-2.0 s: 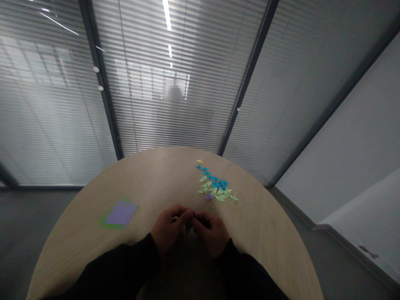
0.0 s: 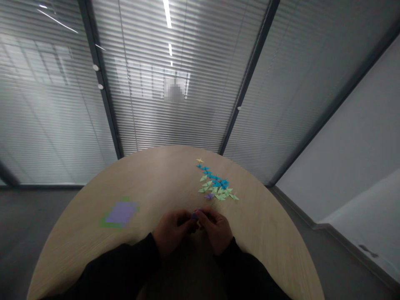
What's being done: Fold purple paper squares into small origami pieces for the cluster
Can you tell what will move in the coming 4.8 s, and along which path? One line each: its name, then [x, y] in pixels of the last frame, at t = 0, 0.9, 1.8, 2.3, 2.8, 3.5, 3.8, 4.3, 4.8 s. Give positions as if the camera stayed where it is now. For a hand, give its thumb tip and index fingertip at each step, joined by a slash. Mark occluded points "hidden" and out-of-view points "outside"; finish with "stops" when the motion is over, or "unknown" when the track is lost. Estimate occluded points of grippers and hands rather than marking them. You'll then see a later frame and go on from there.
small folded purple paper: [195, 216] [191, 209] [196, 210] stops
left hand: [199, 219]/[198, 226] [192, 210]/[192, 215] [196, 216]/[196, 212] [196, 216]/[197, 213] [195, 215]/[198, 215] [193, 212]/[195, 214] stops

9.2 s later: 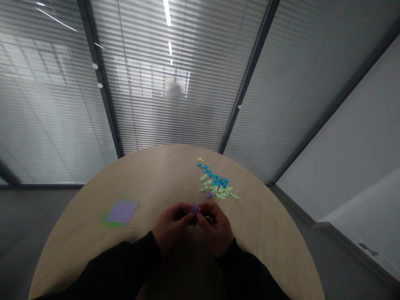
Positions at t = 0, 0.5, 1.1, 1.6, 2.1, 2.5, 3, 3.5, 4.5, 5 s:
small folded purple paper: [195, 212] [196, 210] [195, 210] [194, 211] [196, 210] [198, 208] [199, 208] [199, 213] [191, 224] [191, 223]
left hand: [197, 215]/[196, 213] [196, 211]/[196, 211] [197, 215]/[193, 212] [195, 213]/[193, 209] [195, 213]/[191, 211] [195, 212]/[192, 215] [195, 212]/[192, 213] [196, 216]/[193, 210] [185, 222]/[188, 223] [188, 226]/[189, 224]
right hand: [198, 213]/[199, 208] [198, 212]/[201, 209] [196, 215]/[195, 211] [196, 214]/[198, 207] [199, 211]/[204, 213] [201, 212]/[205, 212] [202, 211]/[207, 203] [201, 211]/[200, 212] [196, 226]/[191, 224] [193, 228]/[192, 227]

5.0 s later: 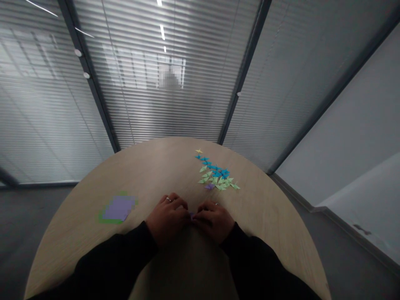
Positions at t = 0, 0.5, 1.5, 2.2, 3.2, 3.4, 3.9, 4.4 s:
left hand: [189, 218]/[189, 217] [189, 218]/[190, 218] [189, 215]/[186, 208] [185, 211]/[189, 212] [188, 218]/[187, 219] stops

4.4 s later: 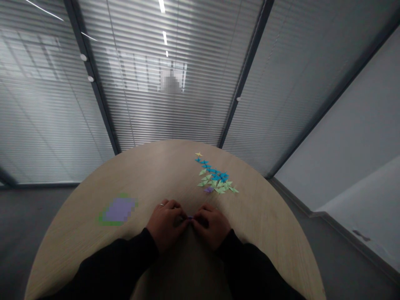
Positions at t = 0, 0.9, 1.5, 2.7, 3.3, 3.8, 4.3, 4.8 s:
small folded purple paper: [189, 218] [189, 219] [189, 216] [191, 212] [192, 203] stops
left hand: [186, 220]/[187, 220] [184, 220]/[189, 218] [188, 226]/[191, 215] [194, 209]/[193, 209] [193, 207]/[192, 204] [192, 207]/[190, 205] [193, 208]/[190, 208] [194, 209]/[192, 208]
right hand: [193, 221]/[193, 221] [193, 221]/[191, 220] [193, 220]/[191, 218] [194, 211]/[195, 213] [195, 208]/[195, 213] [194, 208]/[194, 211] stops

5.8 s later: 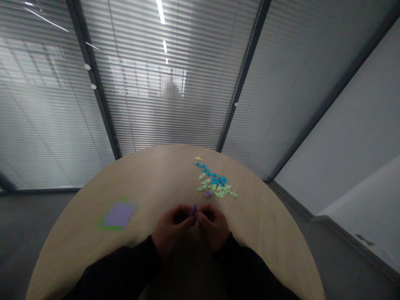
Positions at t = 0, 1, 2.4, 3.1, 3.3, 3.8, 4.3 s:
left hand: [198, 217]/[196, 214] [197, 217]/[194, 215] [195, 212]/[194, 216] [197, 214]/[196, 217] [198, 216]/[197, 219] [199, 215]/[197, 222] [194, 211]/[193, 214]

